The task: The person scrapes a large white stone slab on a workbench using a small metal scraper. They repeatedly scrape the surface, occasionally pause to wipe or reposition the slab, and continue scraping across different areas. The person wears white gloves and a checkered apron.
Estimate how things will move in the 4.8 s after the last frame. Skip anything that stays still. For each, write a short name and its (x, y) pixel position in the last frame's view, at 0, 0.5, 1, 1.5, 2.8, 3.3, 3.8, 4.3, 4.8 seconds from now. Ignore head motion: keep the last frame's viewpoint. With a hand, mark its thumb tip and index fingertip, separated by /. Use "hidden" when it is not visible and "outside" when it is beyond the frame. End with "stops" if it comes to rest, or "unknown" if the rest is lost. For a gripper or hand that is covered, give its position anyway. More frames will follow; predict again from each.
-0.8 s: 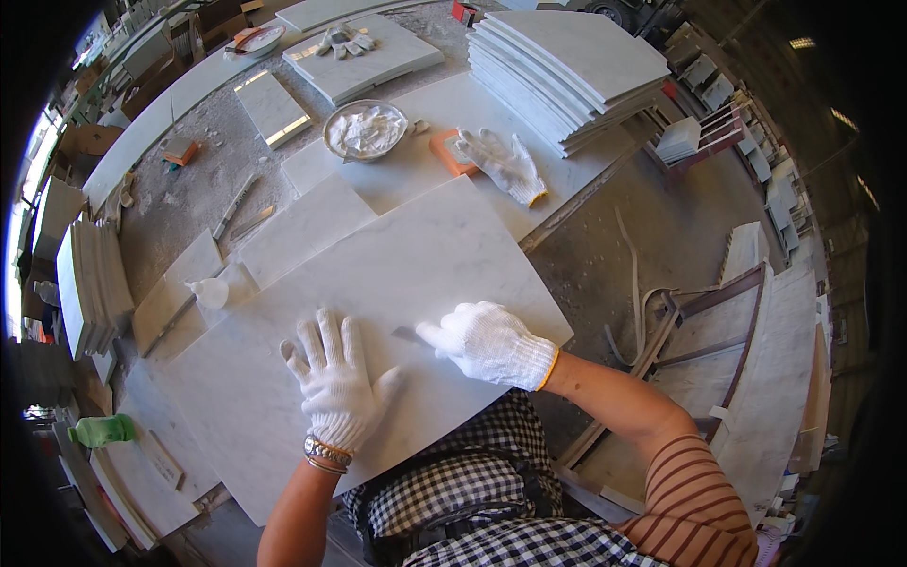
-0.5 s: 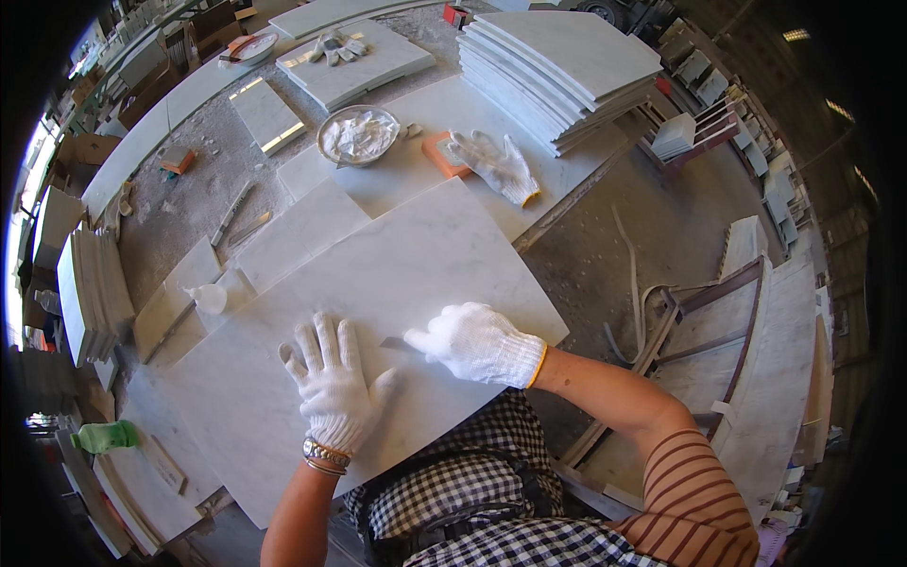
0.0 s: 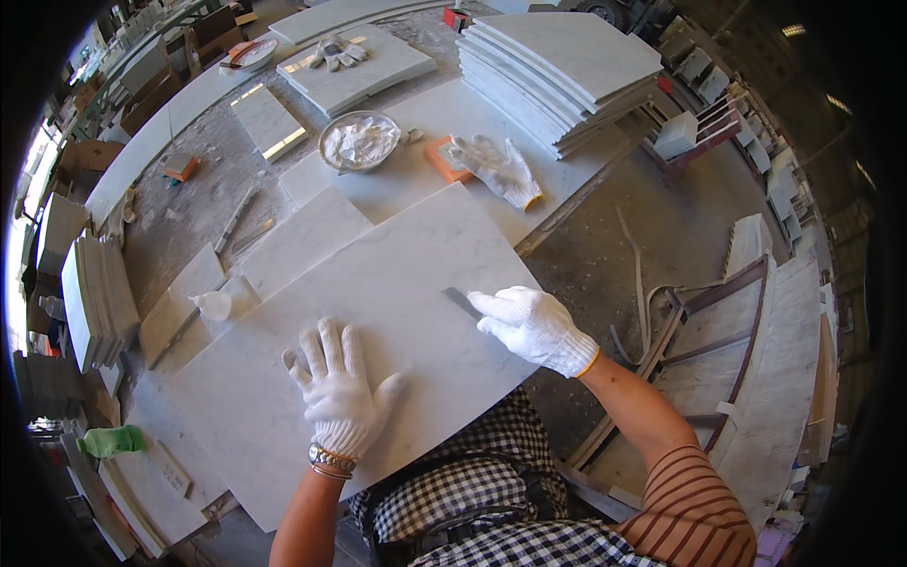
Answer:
small metal scraper blade: (459, 301) (522, 285) (462, 294) (460, 285) (415, 332) (322, 344) (289, 337) (299, 324) (393, 236)
left hand: (395, 379)/(343, 331) (503, 353)/(470, 298) (403, 345)/(366, 298) (407, 347)/(370, 297) (315, 359)/(255, 335) (264, 380)/(219, 367) (269, 380)/(224, 364) (265, 377)/(220, 362) (505, 459)/(502, 392)
right hand: (482, 331)/(474, 300) (533, 322)/(533, 285) (492, 317)/(484, 291) (485, 309)/(474, 285) (443, 359)/(425, 325) (356, 364)/(335, 335) (316, 352)/(300, 338) (332, 336)/(317, 315) (405, 258)/(401, 233)

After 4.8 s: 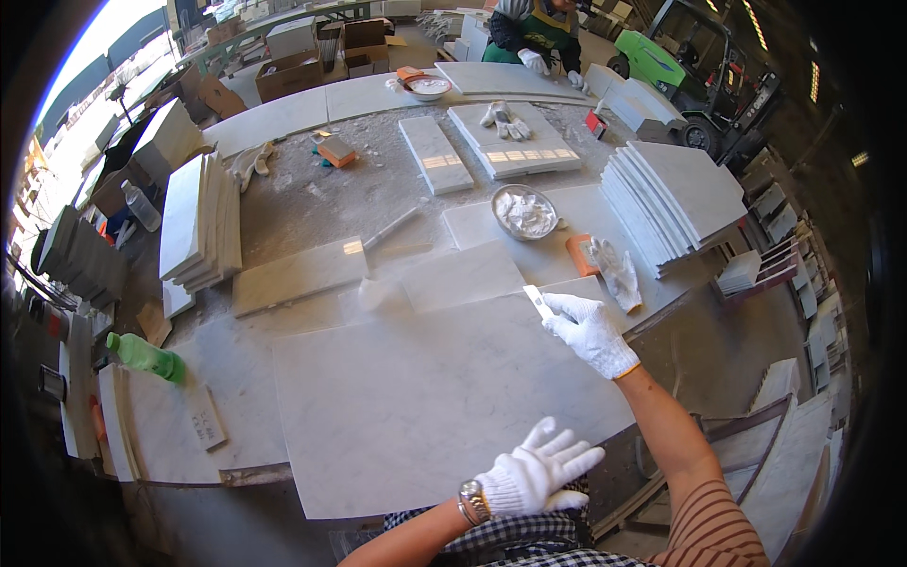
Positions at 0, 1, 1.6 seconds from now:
left hand: (575, 499)/(585, 446) (493, 403)/(483, 387) (396, 386)/(406, 378)
right hand: (544, 320)/(542, 300) (542, 390)/(495, 376) (585, 474)/(578, 464)

